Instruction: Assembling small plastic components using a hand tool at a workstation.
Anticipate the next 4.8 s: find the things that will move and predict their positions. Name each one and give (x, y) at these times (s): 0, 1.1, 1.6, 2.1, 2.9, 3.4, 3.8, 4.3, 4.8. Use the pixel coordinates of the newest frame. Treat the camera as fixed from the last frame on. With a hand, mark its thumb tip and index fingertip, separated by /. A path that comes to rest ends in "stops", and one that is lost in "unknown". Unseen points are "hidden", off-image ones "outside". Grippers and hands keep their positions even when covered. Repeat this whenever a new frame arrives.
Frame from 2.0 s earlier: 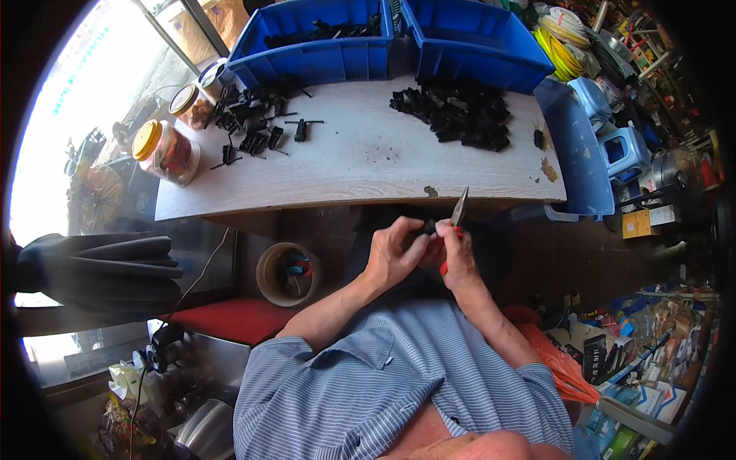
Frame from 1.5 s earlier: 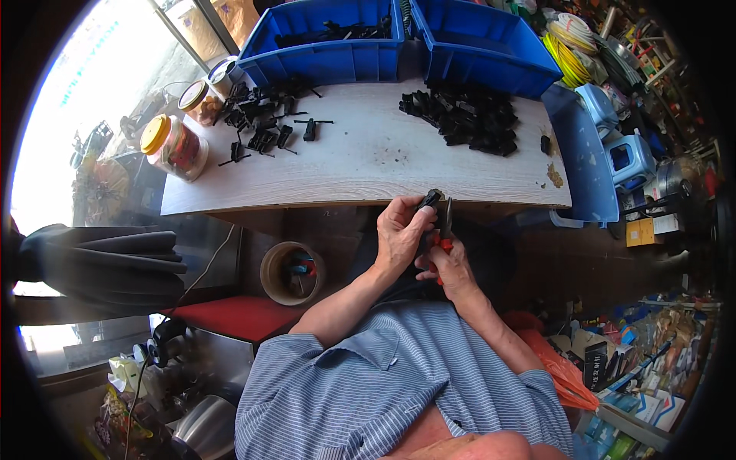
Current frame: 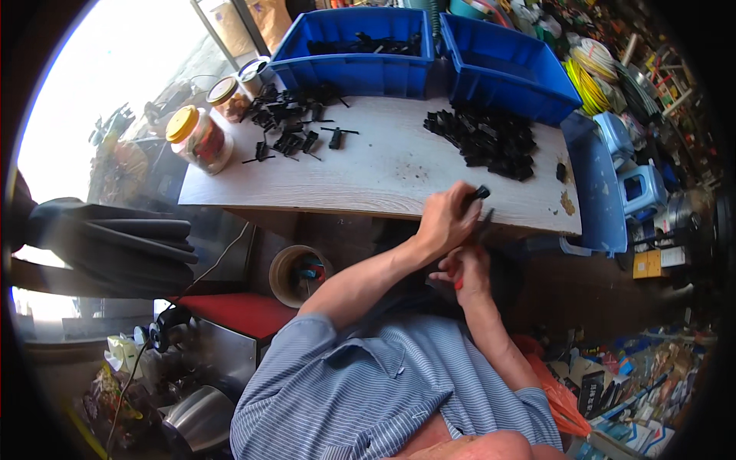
red-handled needle-nose pliers: (471, 247) (479, 259) (476, 262) (467, 258) (470, 256) (465, 257) (463, 260) (479, 248) (475, 251)
small black plastic component: (336, 138) hidden (356, 140) (386, 155) (446, 255) (445, 259) (440, 264) (451, 252) (450, 256)
left hand: (480, 201)/(473, 190) (348, 143)/(346, 132) (355, 146)/(357, 137) (387, 161)/(386, 157) (443, 239)/(448, 233) (440, 252)/(442, 257) (441, 257)/(442, 265) (439, 259)/(450, 244) (447, 265)/(448, 250)
right hand: (459, 241)/(453, 244) (469, 260)/(466, 256) (465, 262)/(463, 257) (450, 256)/(450, 256) (454, 256)/(455, 254) (447, 259)/(450, 262) (445, 263)/(447, 267) (460, 244)/(461, 253) (462, 245)/(460, 251)

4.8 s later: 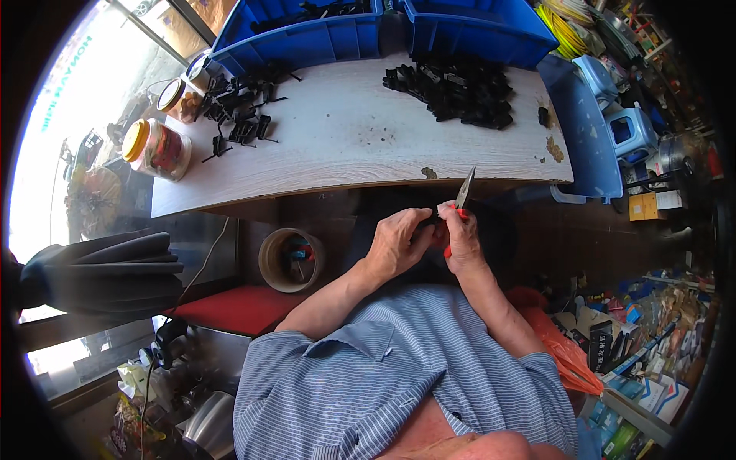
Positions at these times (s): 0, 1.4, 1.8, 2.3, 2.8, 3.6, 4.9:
red-handled needle-nose pliers: (459, 210) (442, 223) (448, 220) (485, 187) (481, 195) (471, 226) (486, 240)
small black plastic component: (431, 221) (437, 182) (448, 177) (491, 122) hidden hidden hidden
left hand: (430, 229)/(428, 214) (434, 190)/(431, 183) (447, 185)/(441, 175) (495, 125)/(490, 113) (495, 141)/(488, 105) (435, 207)/(427, 191) (444, 229)/(433, 211)
right hand: (443, 206)/(442, 213) (424, 226)/(424, 214) (427, 215)/(423, 219) (474, 184)/(467, 183) (464, 201)/(462, 193) (458, 227)/(457, 239) (474, 241)/(475, 253)

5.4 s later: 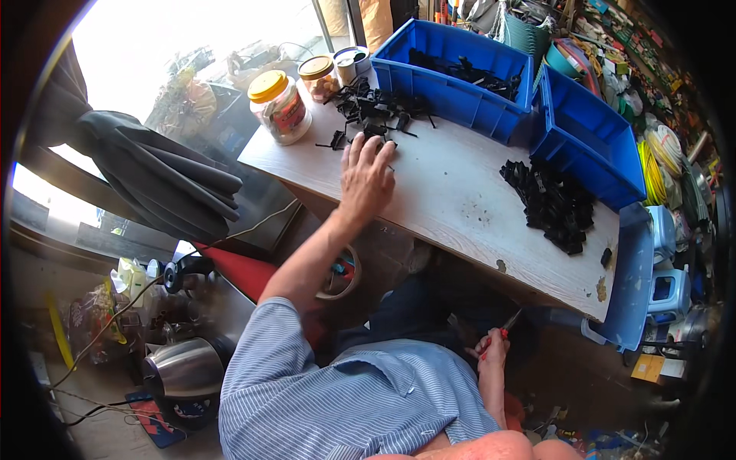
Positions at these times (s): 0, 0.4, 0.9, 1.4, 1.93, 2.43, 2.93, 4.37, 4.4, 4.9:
red-handled needle-nose pliers: (503, 332) (505, 333) (505, 330) (517, 305) (512, 304) (507, 299) (503, 305) (493, 297) stops
small black plastic component: (389, 147) (439, 168) (454, 180) (491, 300) (489, 303) hidden hidden (498, 254) (499, 254) (504, 259)
small black plastic component: (392, 152) (410, 159) stops
left hand: (388, 174)/(394, 149) (424, 187)/(438, 169) (452, 204)/(455, 198) (489, 286)/(485, 292) (488, 289)/(495, 286) (491, 292)/(490, 296) (486, 295)/(484, 297) (493, 261)/(493, 253) (494, 261)/(494, 253) (499, 264)/(498, 257)
right hand: (492, 328)/(490, 335) (494, 329)/(491, 336) (496, 326)/(491, 332) (501, 302)/(500, 295) (495, 305)/(497, 298) (491, 300)/(493, 300) (485, 302)/(487, 310) (479, 299)/(477, 293) stops

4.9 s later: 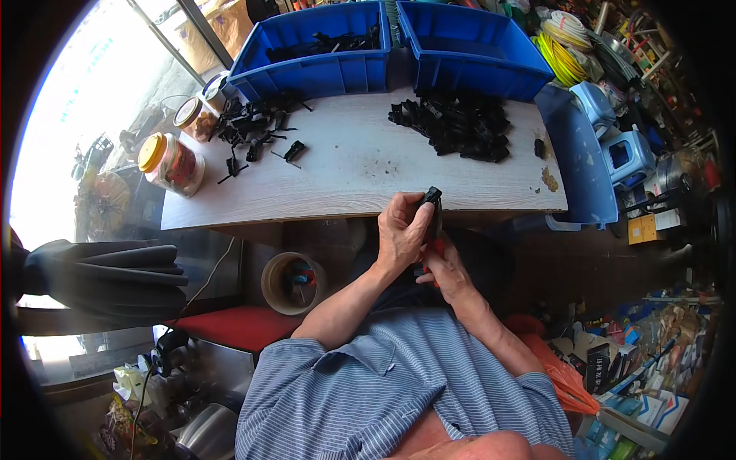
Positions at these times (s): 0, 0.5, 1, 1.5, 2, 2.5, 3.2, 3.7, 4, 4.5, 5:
red-handled needle-nose pliers: (437, 240) (436, 242) (439, 244) (465, 235) (452, 237) (461, 234) (457, 239) (455, 240) (455, 241) (451, 243) (465, 233)
small black plastic component: (293, 151) (293, 151) (293, 151) (293, 151) (328, 154) (440, 233) (435, 239) hidden hidden hidden (427, 251)
left hand: (428, 205)/(425, 198) (429, 207)/(424, 200) (436, 209)/(431, 203) (404, 124)/(401, 95) (324, 170)/(326, 154) (431, 231)/(432, 216) (425, 235)/(429, 220) (431, 240)/(431, 227) (432, 235)/(436, 240) (429, 234)/(431, 242) (426, 260)/(436, 231)
right hand: (423, 249)/(421, 236) (421, 247)/(420, 237) (420, 241)/(414, 248) (449, 241)/(446, 239) (439, 242)/(438, 244) (444, 238)/(442, 228) (439, 243)/(442, 233) (441, 245)/(441, 243) (438, 245)/(439, 250) (437, 242)/(436, 251) (450, 229)/(448, 236)

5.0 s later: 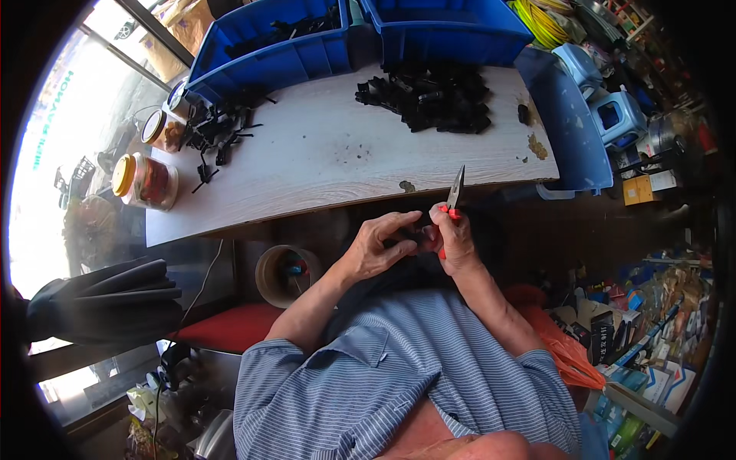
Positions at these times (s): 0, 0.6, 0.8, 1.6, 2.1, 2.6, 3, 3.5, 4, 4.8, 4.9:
red-handled needle-nose pliers: (450, 210) (449, 209) (441, 218) (425, 225) (424, 226) (431, 221) (455, 214) (445, 214) (450, 217) (462, 211) (460, 213)
small black plastic component: (412, 233) (418, 210) (410, 190) (415, 183) (417, 184) (424, 176) (430, 164) (437, 150) (435, 151) (487, 128) (487, 128)
small black plastic component: (205, 174) (205, 174) (205, 174) (205, 174) (205, 174) (205, 174) (205, 174) (209, 170) (278, 181) (428, 214) hidden
left hand: (412, 244)/(418, 212) (415, 218)/(410, 207) (408, 200)/(404, 189) (413, 191)/(407, 183) (415, 192)/(410, 185) (422, 182)/(416, 176) (373, 105)/(359, 80) (220, 176)/(214, 171) (422, 177)/(426, 165) (425, 201)/(427, 188) (426, 204)/(428, 190)
right hand: (434, 209)/(433, 215) (435, 212)/(433, 217) (427, 227)/(421, 227) (409, 235)/(406, 219) (410, 233)/(407, 223) (410, 228)/(407, 226) (438, 222)/(436, 219) (430, 219)/(426, 220) (435, 222)/(431, 224) (442, 213)/(440, 202) (441, 218)/(440, 206)

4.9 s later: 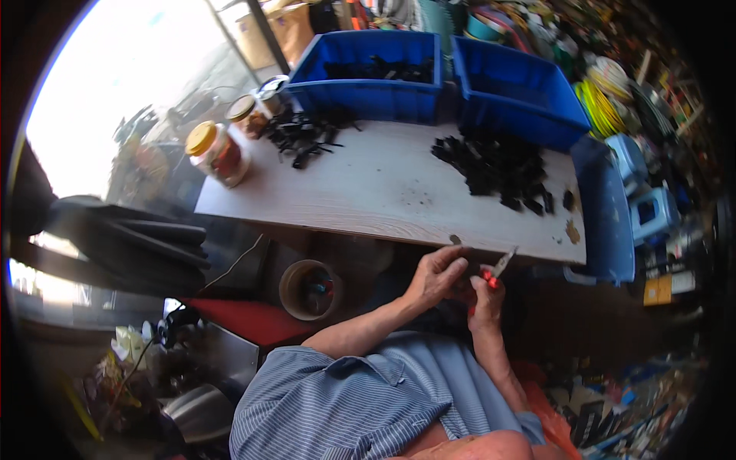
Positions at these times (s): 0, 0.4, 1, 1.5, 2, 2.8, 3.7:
red-handled needle-nose pliers: (491, 277) (485, 280) (486, 275) (479, 276) (475, 279) (472, 270) (456, 279)
small black plastic component: hidden hidden hidden hidden hidden (448, 284) (455, 240)
left hand: (465, 261)/(470, 250) (457, 264)/(460, 253) (458, 264)/(459, 254) (460, 267)/(460, 278) (457, 270)/(459, 275) (445, 286)/(444, 271) (452, 247)/(451, 238)
right hand: (474, 277)/(475, 266) (469, 280)/(472, 269) (472, 277)/(475, 269) (465, 276)/(465, 278) (462, 276)/(463, 284) (461, 269)/(460, 278) (443, 282)/(441, 274)

